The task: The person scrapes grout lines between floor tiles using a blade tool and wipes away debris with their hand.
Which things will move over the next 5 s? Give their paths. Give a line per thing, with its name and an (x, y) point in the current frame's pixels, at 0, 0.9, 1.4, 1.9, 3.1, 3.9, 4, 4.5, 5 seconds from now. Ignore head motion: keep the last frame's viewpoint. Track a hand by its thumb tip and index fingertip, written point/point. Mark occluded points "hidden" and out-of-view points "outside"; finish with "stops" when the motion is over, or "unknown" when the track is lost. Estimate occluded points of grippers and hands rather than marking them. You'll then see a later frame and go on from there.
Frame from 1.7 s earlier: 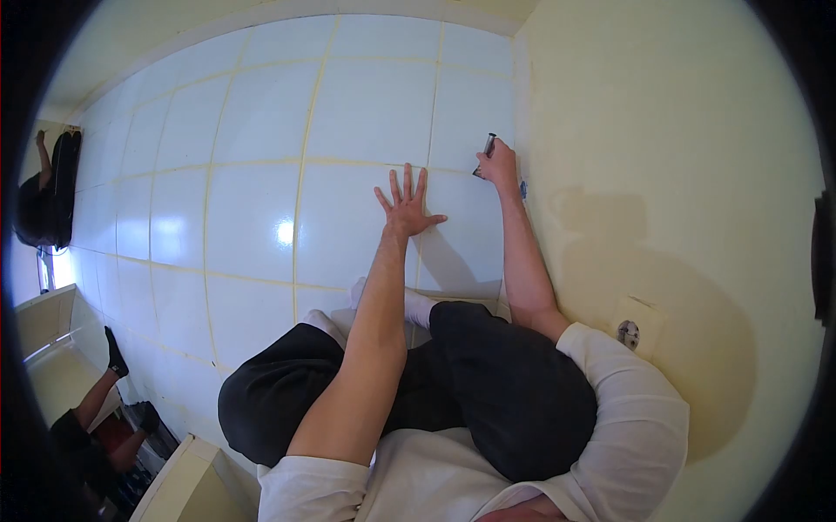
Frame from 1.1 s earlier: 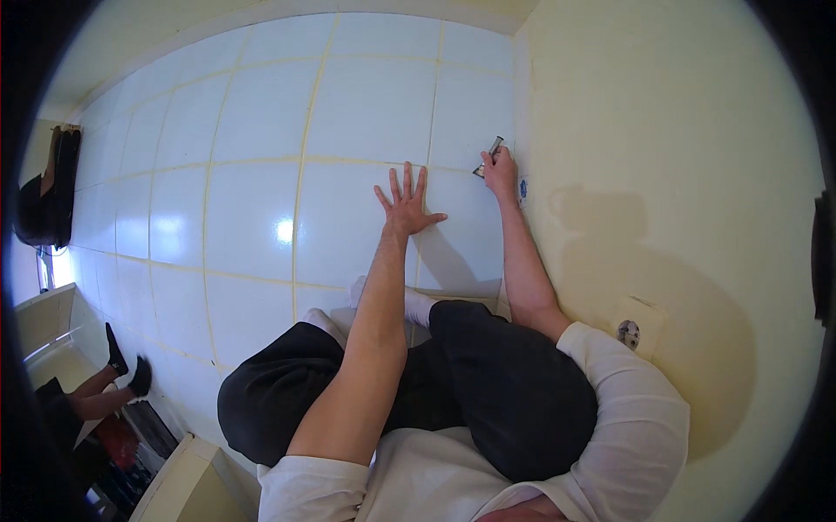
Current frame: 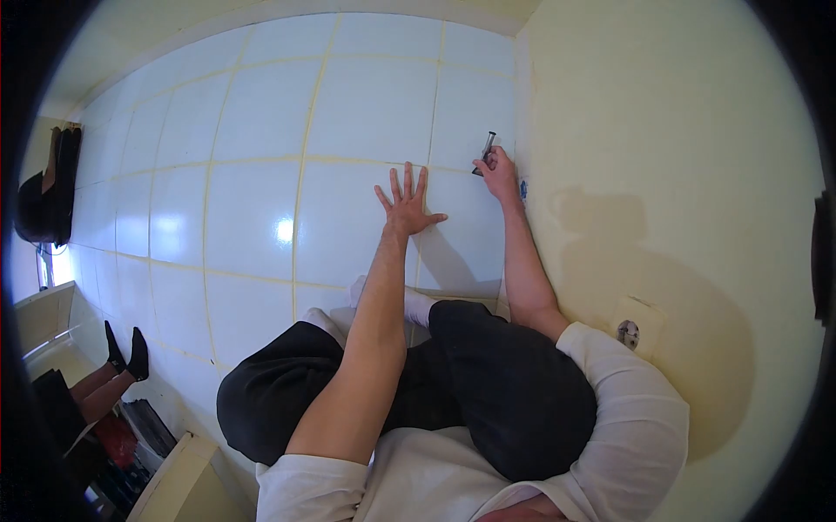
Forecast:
black and silver blade scraper: (486, 153) (474, 151) (476, 150) (480, 151) (478, 150) (469, 150) (464, 152) (467, 151) (473, 150)
right hand: (475, 160)/(486, 153) (469, 164)/(476, 156) (468, 164)/(475, 155) (473, 164)/(480, 155) (470, 165)/(477, 154) (468, 167)/(474, 156) (462, 168)/(468, 156) (466, 168)/(471, 158) (472, 166)/(476, 158)

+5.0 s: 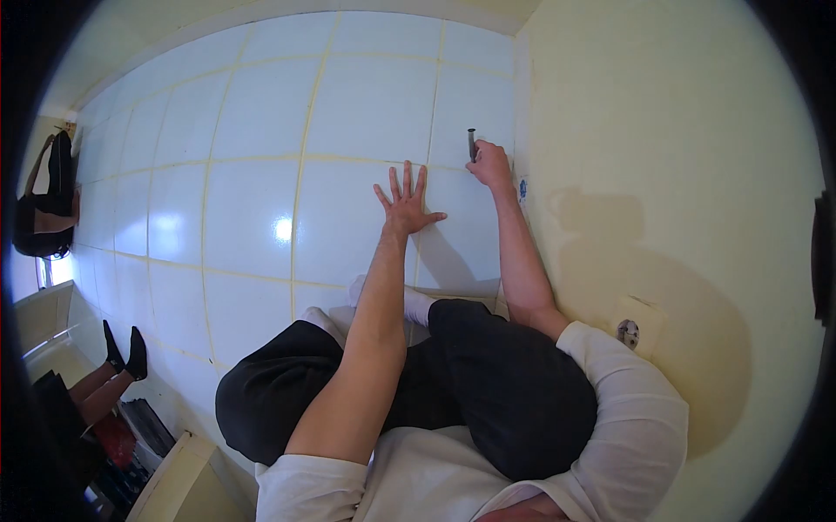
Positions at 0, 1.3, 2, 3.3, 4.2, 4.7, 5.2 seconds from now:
black and silver blade scraper: (473, 149) (487, 150) (489, 150) (502, 125) (500, 130) stops
right hand: (472, 165)/(476, 156) (477, 164)/(488, 160) (480, 164)/(491, 161) (486, 132)/(496, 133) (485, 135)/(494, 137) stops

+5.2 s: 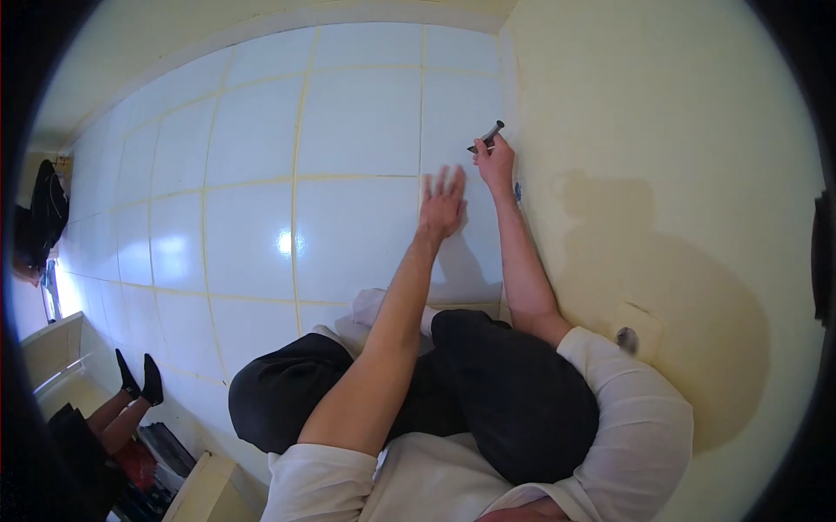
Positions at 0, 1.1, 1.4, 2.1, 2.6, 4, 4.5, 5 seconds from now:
black and silver blade scraper: (487, 137) (465, 161) (457, 163) (464, 165) (460, 169) (464, 168) (463, 168) (472, 164)
left hand: (464, 198)/(462, 170) (425, 215)/(390, 173) (425, 215)/(390, 173) (444, 209)/(432, 175) (446, 211)/(428, 173) unknown
right hand: (475, 140)/(480, 144) (454, 159)/(459, 159) (446, 162)/(453, 162) (456, 161)/(458, 161) (451, 166)/(455, 167) (454, 166)/(458, 167) (453, 166)/(457, 166) (465, 156)/(466, 157)

